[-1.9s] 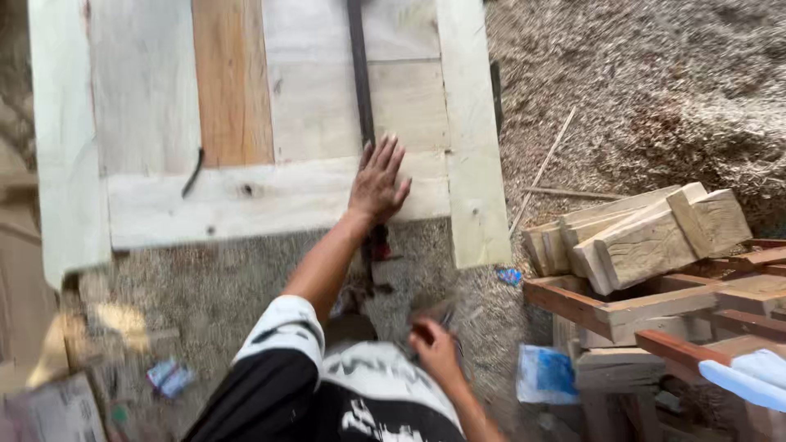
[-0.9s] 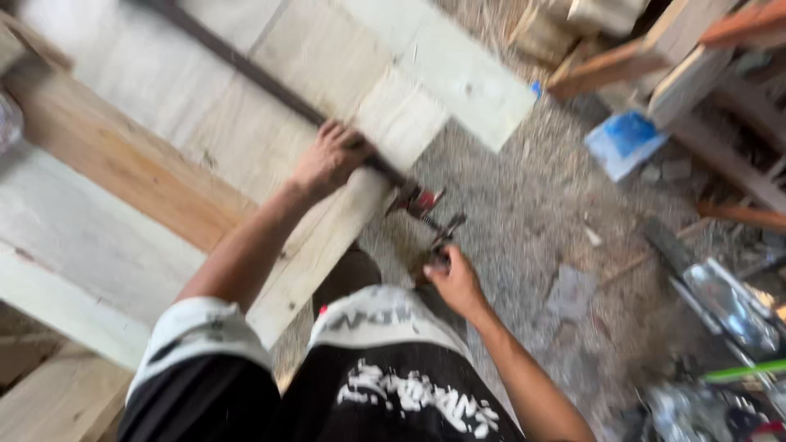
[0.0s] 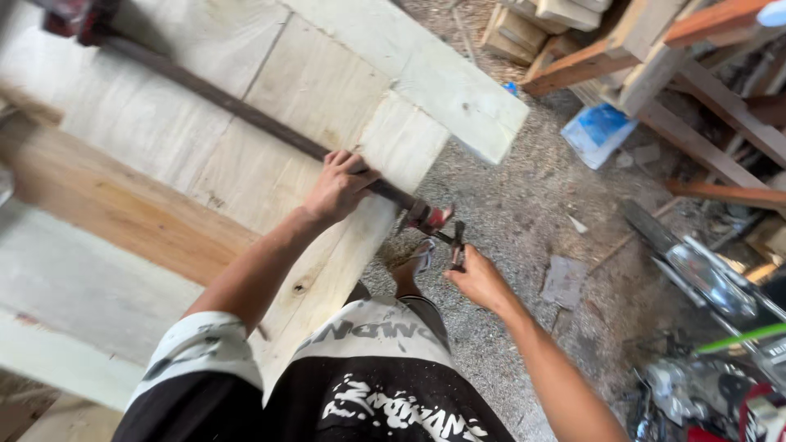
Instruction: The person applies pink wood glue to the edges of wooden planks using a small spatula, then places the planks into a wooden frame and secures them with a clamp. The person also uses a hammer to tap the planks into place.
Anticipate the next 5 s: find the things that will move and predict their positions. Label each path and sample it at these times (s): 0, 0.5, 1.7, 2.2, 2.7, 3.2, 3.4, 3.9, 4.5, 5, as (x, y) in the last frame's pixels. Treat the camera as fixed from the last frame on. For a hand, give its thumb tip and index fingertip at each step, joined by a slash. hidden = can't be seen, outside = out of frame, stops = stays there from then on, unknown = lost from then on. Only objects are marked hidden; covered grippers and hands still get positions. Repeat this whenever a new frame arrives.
left hand: (372, 189)/(380, 175) (366, 189)/(372, 179) (160, 56)/(116, 61) (168, 52)/(123, 59) (169, 54)/(126, 60) (171, 52)/(127, 57) (168, 51)/(122, 56) (166, 55)/(120, 58) (167, 53)/(123, 57) (170, 52)/(128, 55)
right hand: (449, 272)/(464, 262) (450, 260)/(460, 252) (459, 244)/(464, 238) (452, 259)/(451, 267) (472, 244)/(467, 238) (450, 265)/(446, 267) (469, 259)/(466, 255) (447, 268)/(445, 263) (447, 250)/(447, 245) (436, 250)/(453, 231)

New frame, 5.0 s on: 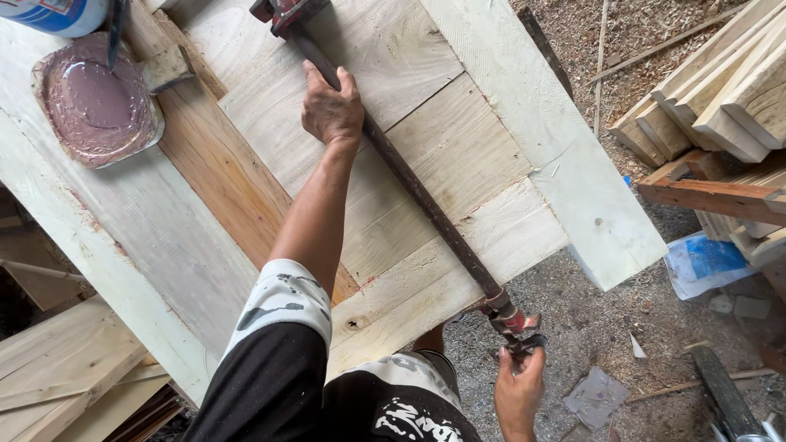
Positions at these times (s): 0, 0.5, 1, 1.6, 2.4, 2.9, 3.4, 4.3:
left hand: (343, 72)/(306, 61) (343, 73)/(304, 63) (346, 74)/(308, 65) (347, 74)/(306, 65) (348, 73)/(304, 65) (347, 71)/(303, 62) (338, 57)/(294, 51) (333, 55)/(295, 49)
right hand: (502, 351)/(528, 338) (538, 342)/(536, 329) (514, 353)/(525, 337) (488, 362)/(545, 338) (532, 370)/(534, 351) (558, 339)/(530, 328) (557, 342)/(527, 329) (536, 324)/(521, 347)

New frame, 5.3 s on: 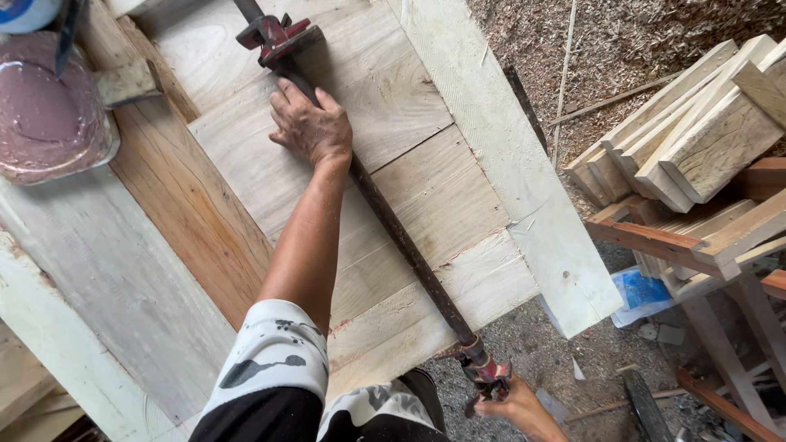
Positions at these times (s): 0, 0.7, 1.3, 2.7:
long pipe clamp with red jaws: (378, 206) (375, 196) (421, 181) (425, 185)
left hand: (321, 93)/(280, 80) (319, 85)/(278, 72) (364, 60)/(324, 44) (364, 57)/(332, 48)
right hand: (477, 405)/(488, 377) (473, 382)/(472, 374) (530, 356)/(531, 346) (542, 374)/(522, 359)

